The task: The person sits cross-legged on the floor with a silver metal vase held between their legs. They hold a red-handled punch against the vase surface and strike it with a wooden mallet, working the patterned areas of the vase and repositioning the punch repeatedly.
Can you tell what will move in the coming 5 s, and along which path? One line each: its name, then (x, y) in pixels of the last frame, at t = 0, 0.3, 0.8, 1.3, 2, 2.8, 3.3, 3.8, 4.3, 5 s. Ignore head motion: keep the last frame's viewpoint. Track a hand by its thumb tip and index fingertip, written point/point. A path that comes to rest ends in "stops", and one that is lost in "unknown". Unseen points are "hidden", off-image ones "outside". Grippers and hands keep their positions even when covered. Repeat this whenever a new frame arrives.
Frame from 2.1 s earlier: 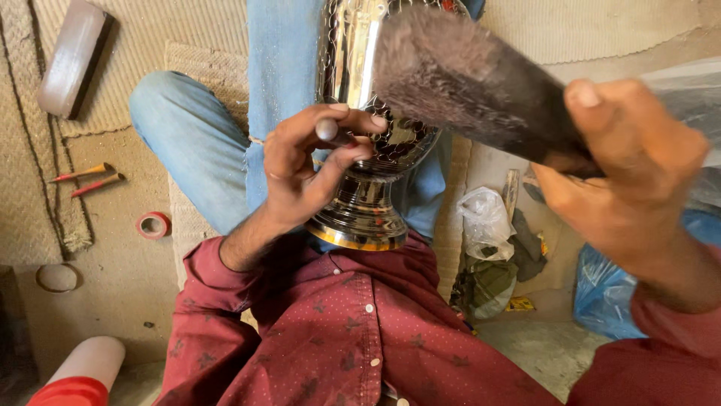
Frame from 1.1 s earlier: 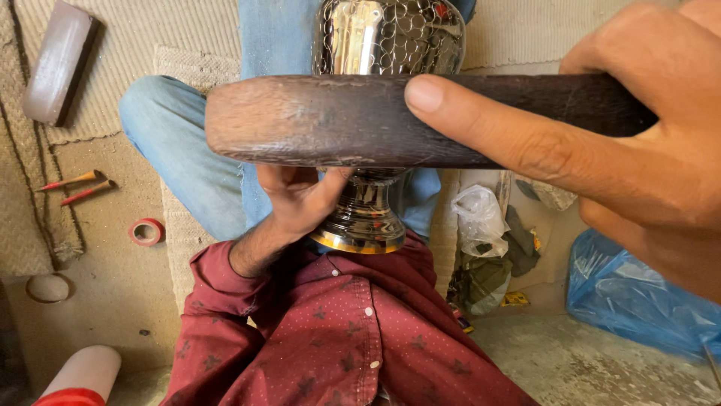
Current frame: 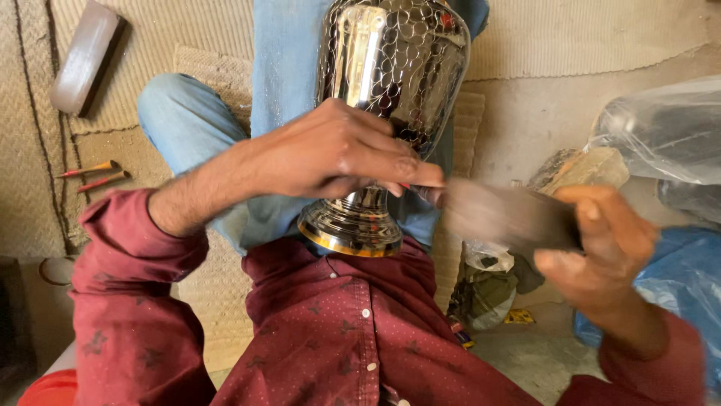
dark wooden mallet: (513, 217) (548, 270) (548, 199) (536, 256) (476, 233) (494, 245) (497, 209) (542, 158) (483, 104) (479, 164)
red-handled metal punch: (419, 189) (414, 158) (437, 166) (428, 188) (425, 198) (431, 198) (433, 188) (363, 119) (344, 140) (393, 164)
left hand: (385, 182)/(439, 174) (404, 173)/(461, 151) (413, 186)/(474, 160) (404, 197)/(467, 196) (404, 196)/(456, 210) (403, 200)/(471, 209) (398, 189)/(472, 182) (378, 144)/(367, 93) (355, 153)/(335, 126) (376, 165)/(417, 147)
right hand: (532, 232)/(571, 200) (484, 229)/(517, 227) (437, 213)/(500, 188) (486, 229)/(514, 230) (464, 216)/(472, 221) (471, 221)/(485, 226) (482, 212)/(512, 209) (478, 201)/(554, 172) (539, 178)/(575, 112) (525, 198)/(556, 168)

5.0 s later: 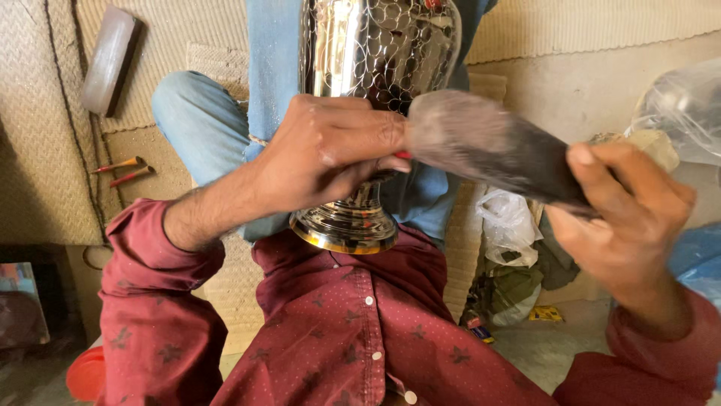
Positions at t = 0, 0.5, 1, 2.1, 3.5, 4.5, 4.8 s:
dark wooden mallet: (501, 152) (583, 256) (573, 295) (539, 196) (584, 267) (549, 185) (626, 144)
red-handled metal punch: (402, 155) (435, 185) hidden (399, 134) (438, 195) (440, 161) (438, 146)
left hand: (386, 156)/(425, 136) (372, 174)/(461, 166) (330, 405)/(362, 393) (392, 156)/(421, 114) (406, 200)/(481, 197) (394, 167)/(484, 145) (395, 158)/(459, 115)
right hand: (554, 187)/(586, 155) (514, 210)/(539, 206) (456, 221)/(562, 228) (434, 206)/(494, 171) (499, 216)/(549, 224) (524, 211)/(602, 214) (542, 187)/(590, 150)

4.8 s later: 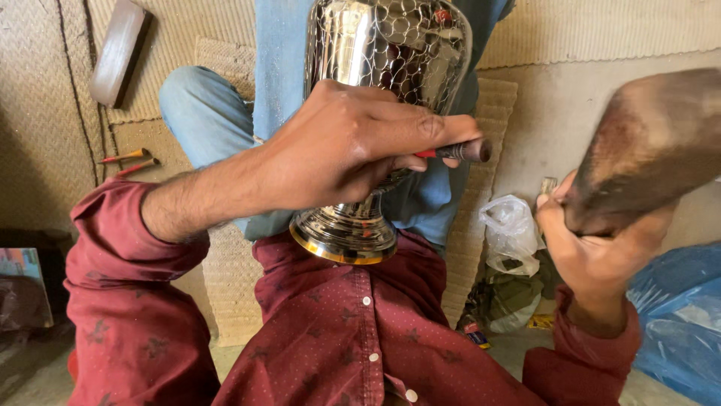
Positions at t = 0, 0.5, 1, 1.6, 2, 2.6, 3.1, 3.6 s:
dark wooden mallet: (636, 158) (661, 144) (666, 105) (644, 111) (646, 177) (540, 120) (609, 76) (557, 75)
red-handled metal punch: (444, 152) (411, 146) (377, 78) (427, 101) (451, 129) (445, 125) (425, 106) (407, 109)
left hand: (400, 161)/(467, 123) (409, 157)/(426, 119) (395, 108)/(376, 33) (416, 128)/(450, 53) (420, 149)/(484, 100) (426, 147)/(478, 88) (406, 131)/(440, 59) (401, 132)/(412, 68)
right hand: (548, 195)/(599, 163) (576, 191)/(667, 139) (572, 176)/(706, 117) (548, 177)/(639, 133) (570, 188)/(681, 162) (558, 166)/(615, 110) (578, 153)/(624, 50) (604, 149)/(638, 47)

